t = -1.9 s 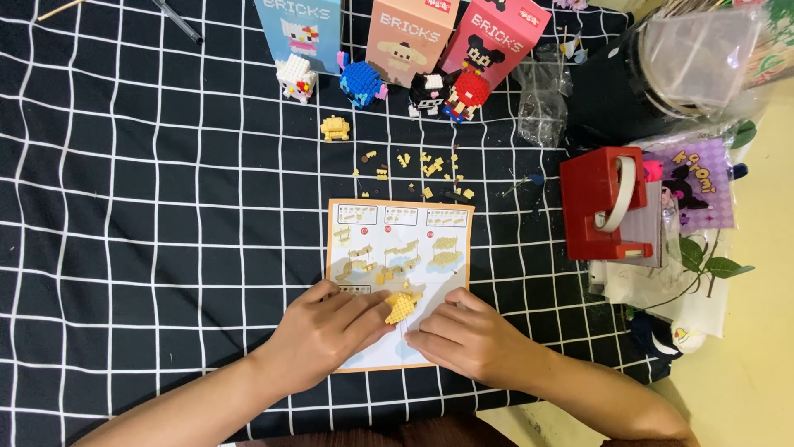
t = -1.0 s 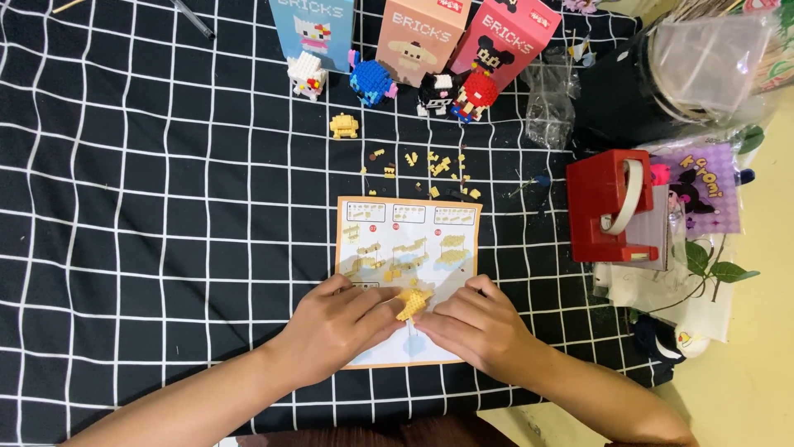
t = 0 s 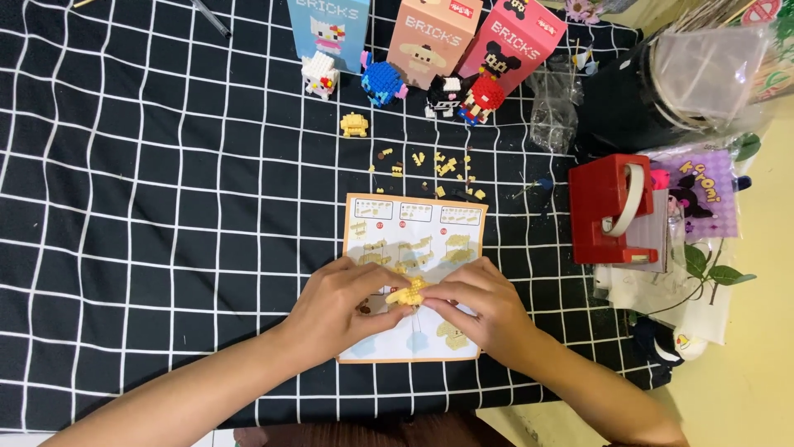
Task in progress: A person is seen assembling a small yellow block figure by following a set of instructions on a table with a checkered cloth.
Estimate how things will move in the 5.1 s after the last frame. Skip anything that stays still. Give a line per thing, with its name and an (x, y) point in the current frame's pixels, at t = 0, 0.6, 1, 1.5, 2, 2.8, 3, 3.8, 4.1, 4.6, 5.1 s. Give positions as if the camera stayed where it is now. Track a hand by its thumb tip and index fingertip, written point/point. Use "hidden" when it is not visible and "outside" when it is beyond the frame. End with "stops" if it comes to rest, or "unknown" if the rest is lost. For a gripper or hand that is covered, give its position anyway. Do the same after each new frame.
right hand: (429, 306)/(422, 294) (430, 298)/(421, 292) (429, 295)/(421, 292) (428, 306)/(421, 294) (426, 307)/(419, 296) (424, 310)/(417, 302) (422, 312)/(416, 306) (419, 315)/(415, 311) (421, 316)/(414, 311) (469, 252)/(462, 238) (475, 238)/(469, 225)

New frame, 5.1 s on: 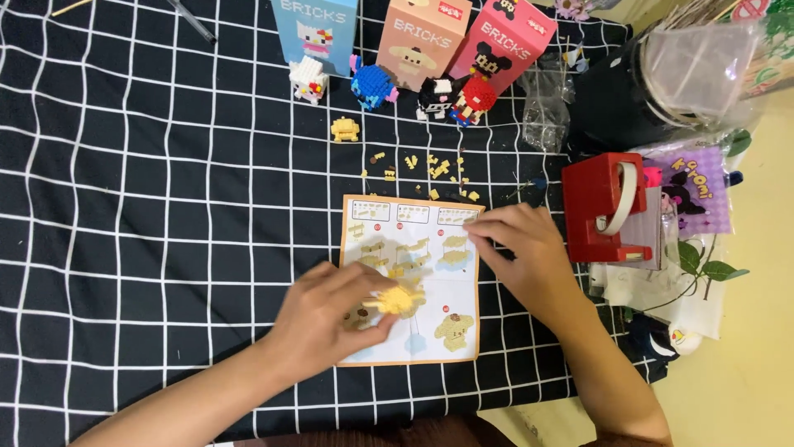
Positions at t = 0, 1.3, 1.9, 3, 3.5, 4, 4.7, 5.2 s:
yellow block figure head: (395, 300) (396, 323) (403, 311) (404, 310) (401, 312) (398, 330) (403, 335) (403, 335)
orange-bordered instruction sheet: (409, 279) (409, 279) (409, 279) (409, 279) (409, 279) (409, 279) (406, 293) (405, 307)
left hand: (396, 318)/(396, 288) (392, 339)/(401, 318) (385, 334)/(394, 328) (382, 331)/(392, 324) (383, 338)/(386, 335) (397, 364)/(392, 332) (385, 378)/(398, 263) (385, 385)/(388, 282)
right hand: (471, 241)/(464, 227) (441, 291)/(430, 266) (440, 293)/(429, 267) (470, 265)/(464, 246) (424, 294)/(411, 286) (471, 245)/(466, 218) (446, 280)/(437, 271) (432, 313)/(417, 304)

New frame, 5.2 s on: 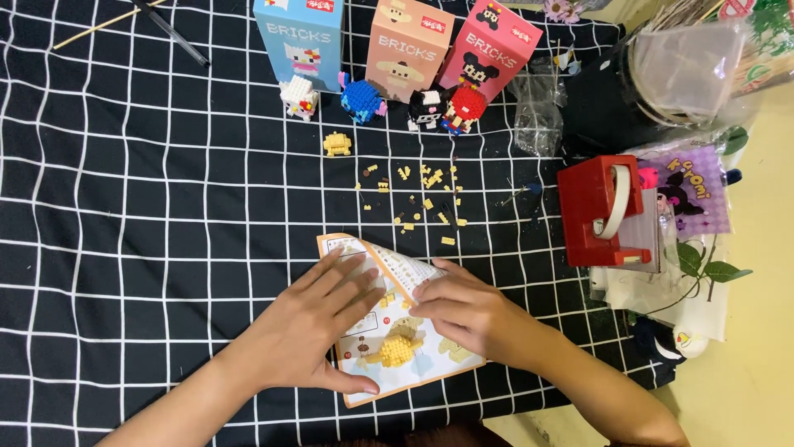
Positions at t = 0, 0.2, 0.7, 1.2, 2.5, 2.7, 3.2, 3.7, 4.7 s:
yellow block figure head: (396, 350) (396, 350) (398, 351) (396, 330) stops
left hand: (381, 397)/(381, 293) (380, 396)/(382, 291) (399, 370)/(410, 333) (395, 345)/(390, 316) (398, 338)/(388, 322) stops
right hand: (428, 322)/(411, 315) (430, 301)/(418, 302) (486, 198)/(469, 186) (475, 212)/(471, 200) (412, 340)/(407, 332) (412, 341)/(408, 333) (413, 337)/(406, 331) (409, 341)/(414, 343) (411, 333)/(412, 338)

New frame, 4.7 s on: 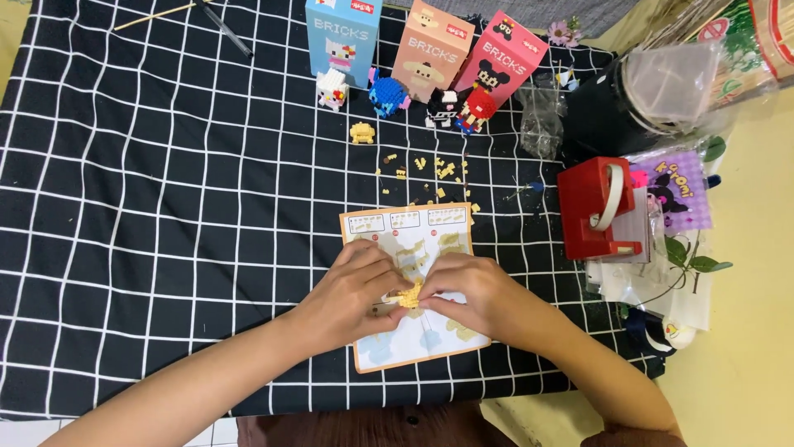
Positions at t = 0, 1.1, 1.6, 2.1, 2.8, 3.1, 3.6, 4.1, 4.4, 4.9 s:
tiny yellow brick: hidden hidden hidden hidden (431, 333) (425, 334) (459, 296) hidden hidden hidden
left hand: (407, 307)/(406, 293) (417, 332)/(418, 285) (386, 311)/(389, 238) (395, 286)/(404, 272) (431, 350)/(428, 338) (424, 352)/(427, 342) (417, 320)/(414, 290) (416, 314)/(408, 285) stops
right hand: (425, 302)/(426, 306) (481, 235)/(474, 222) (460, 267)/(444, 254) (467, 280)/(453, 272) (450, 346)/(434, 333) (437, 350)/(429, 335) (464, 305)/(464, 300) (461, 306)/(461, 304) (461, 305)/(464, 310) (456, 299)/(458, 298)

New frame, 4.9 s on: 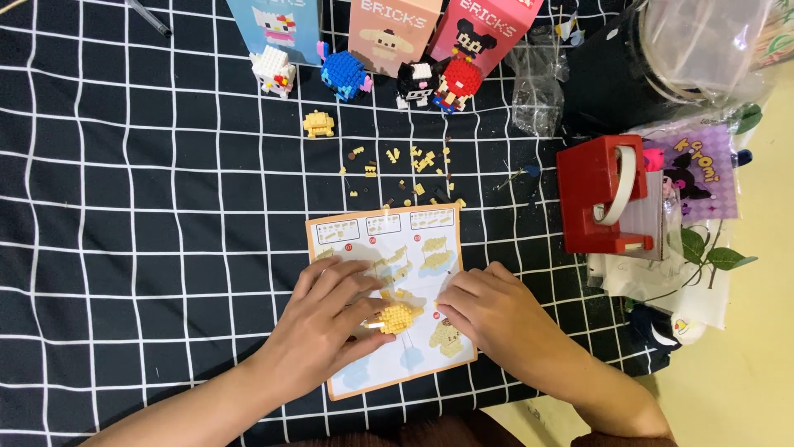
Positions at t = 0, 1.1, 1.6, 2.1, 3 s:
left hand: (394, 339)/(383, 308) (396, 331)/(383, 312) (392, 326)/(385, 311) (393, 327)/(388, 308) (398, 359)/(382, 297)
right hand: (441, 309)/(443, 308) (406, 326)/(404, 323) (401, 327)/(406, 316) (396, 322)/(390, 299) (416, 312)/(408, 300)

